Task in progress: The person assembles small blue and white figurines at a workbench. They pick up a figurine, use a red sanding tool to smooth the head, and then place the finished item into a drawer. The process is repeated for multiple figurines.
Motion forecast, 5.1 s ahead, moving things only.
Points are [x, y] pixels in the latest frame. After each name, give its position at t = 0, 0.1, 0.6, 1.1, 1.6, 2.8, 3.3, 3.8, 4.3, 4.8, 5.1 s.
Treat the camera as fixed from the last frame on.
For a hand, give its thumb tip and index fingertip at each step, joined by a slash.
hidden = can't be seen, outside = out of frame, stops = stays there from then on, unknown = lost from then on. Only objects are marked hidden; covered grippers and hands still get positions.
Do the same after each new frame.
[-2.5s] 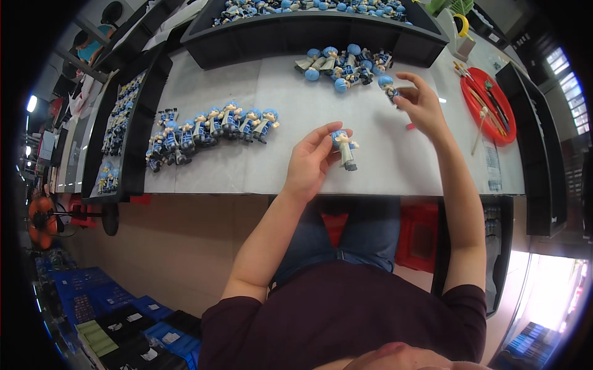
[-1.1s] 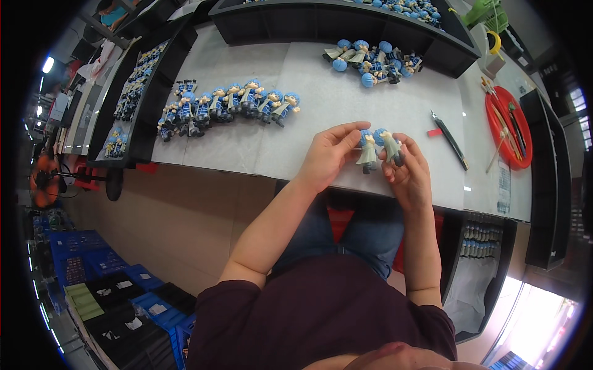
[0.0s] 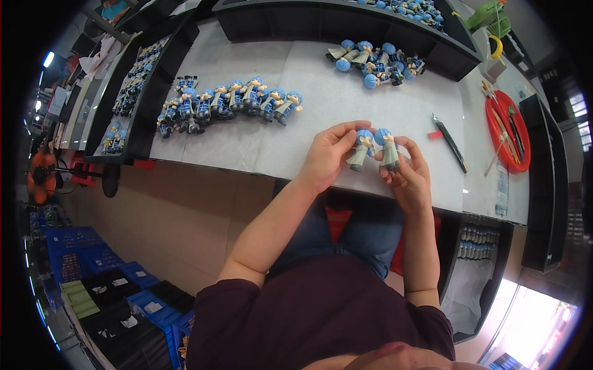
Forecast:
blue-haired figurine in pale coat: [360, 150] [361, 148] [365, 142] [369, 144] [374, 153] [373, 151] [372, 158] stops
blue-haired figurine in pale coat: [388, 149] [389, 145] [394, 115] stops
left hand: [354, 130]/[368, 123] [351, 128]/[366, 121] [350, 129]/[362, 116] [359, 138]/[369, 119] [363, 150]/[371, 129] [365, 148]/[372, 132] [367, 153]/[373, 139] [368, 155]/[373, 138] stops
right hand: [400, 152]/[395, 137] [399, 147]/[399, 133] [399, 129]/[409, 109] [367, 167]/[379, 150] [371, 172]/[383, 156] [365, 169]/[385, 153] [367, 173]/[380, 158] stops

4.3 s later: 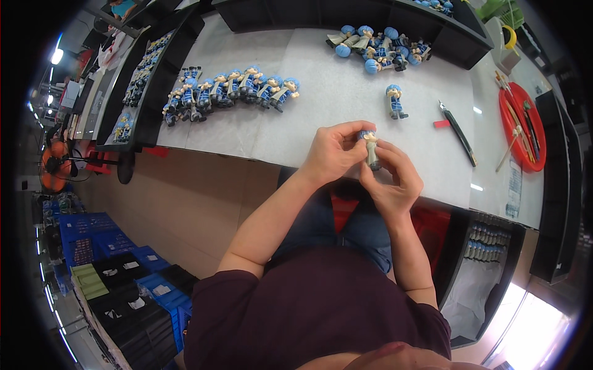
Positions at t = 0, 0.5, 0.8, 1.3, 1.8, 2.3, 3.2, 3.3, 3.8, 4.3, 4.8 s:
blue-haired figurine in pale coat: [371, 149] [370, 149] [369, 148] [371, 143] [484, 188] [492, 269] [499, 262] [499, 259] [497, 259] hidden hidden
left hand: [366, 144]/[373, 127] [365, 147]/[373, 128] [365, 147]/[372, 128] [360, 138]/[367, 122] [360, 144]/[361, 114] [341, 135]/[347, 118] [340, 138]/[346, 126] [341, 140]/[346, 127] [341, 143]/[348, 131] [364, 146]/[372, 137] [361, 140]/[371, 130]
right hand: [365, 163]/[378, 148] [366, 163]/[379, 148] [364, 163]/[377, 149] [371, 161]/[383, 145] [474, 204]/[488, 204] [486, 271]/[492, 274] [498, 265]/[502, 266] [497, 264]/[501, 264] [497, 266]/[502, 263] [496, 248]/[503, 244] [393, 114]/[401, 96]

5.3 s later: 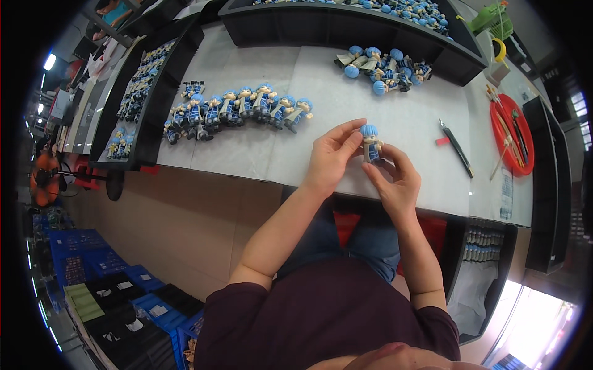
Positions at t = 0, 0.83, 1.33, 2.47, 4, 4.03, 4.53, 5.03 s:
blue-haired figurine in pale coat: [372, 144] [370, 145] [370, 145] [367, 147] [471, 272] [464, 272] [444, 266] hidden
left hand: [358, 133]/[365, 121] [357, 136]/[361, 122] [357, 136]/[361, 121] [354, 136]/[358, 125] [335, 142]/[340, 125] [333, 141]/[339, 125] [335, 135]/[340, 122] [353, 157]/[360, 143]
right hand: [368, 165]/[382, 141] [369, 166]/[383, 142] [369, 166]/[383, 142] [369, 168]/[385, 144] [466, 274]/[473, 272] [460, 276]/[466, 274] [441, 272]/[446, 268] [462, 269]/[467, 266]

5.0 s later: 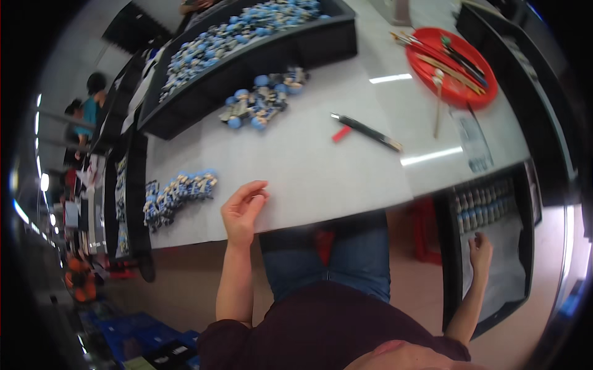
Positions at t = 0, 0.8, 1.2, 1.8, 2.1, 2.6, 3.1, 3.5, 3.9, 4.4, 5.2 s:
blue-haired figurine in pale coat: hidden hidden hidden [242, 149] [255, 180] stops
handful of blue-haired figurines: [238, 108] [250, 107] [265, 122] stops
left hand: [261, 198]/[261, 183] [273, 194]/[278, 184] [273, 193]/[278, 184] [242, 180]/[247, 162] [242, 181]/[244, 162] [240, 184]/[243, 168] stops
right hand: [473, 240]/[478, 234] [231, 129]/[228, 113] [253, 143]/[247, 131] [251, 160]/[252, 139] [265, 203]/[268, 184] [270, 199]/[270, 178] [275, 188]/[271, 181] [268, 201]/[269, 177] [267, 203]/[267, 177] [269, 196]/[266, 174] [270, 198]/[269, 173]

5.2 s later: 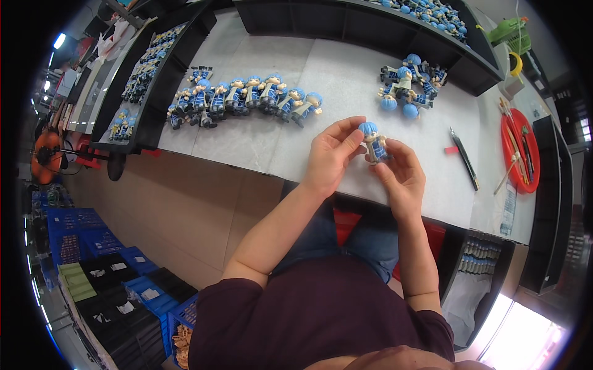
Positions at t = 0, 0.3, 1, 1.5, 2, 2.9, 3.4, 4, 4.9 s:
small red sanding strip: [450, 150] [450, 150] [450, 150] [450, 150] [451, 149] [401, 144] [397, 147] [389, 151] [394, 151]
left hand: [358, 132]/[364, 120] [361, 134]/[366, 120] [361, 135]/[365, 118] [368, 143]/[366, 130] [370, 150]/[370, 125] [379, 158]/[375, 138] [382, 158]/[378, 142] stops
right hand: [376, 165]/[386, 141] [376, 165]/[386, 141] [382, 172]/[399, 140] [390, 159]/[398, 141] [451, 154]/[453, 142] [403, 146]/[406, 132] [401, 146]/[406, 139] [399, 147]/[406, 148] [399, 148]/[407, 151]

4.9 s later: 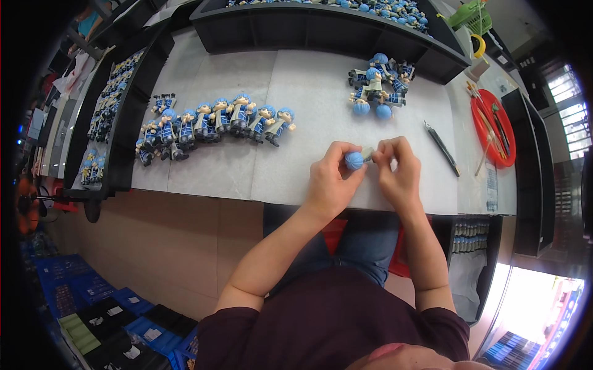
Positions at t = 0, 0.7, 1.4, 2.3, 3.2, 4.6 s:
blue-haired figurine in pale coat: [360, 158] [366, 167] [367, 169] [360, 159] stops

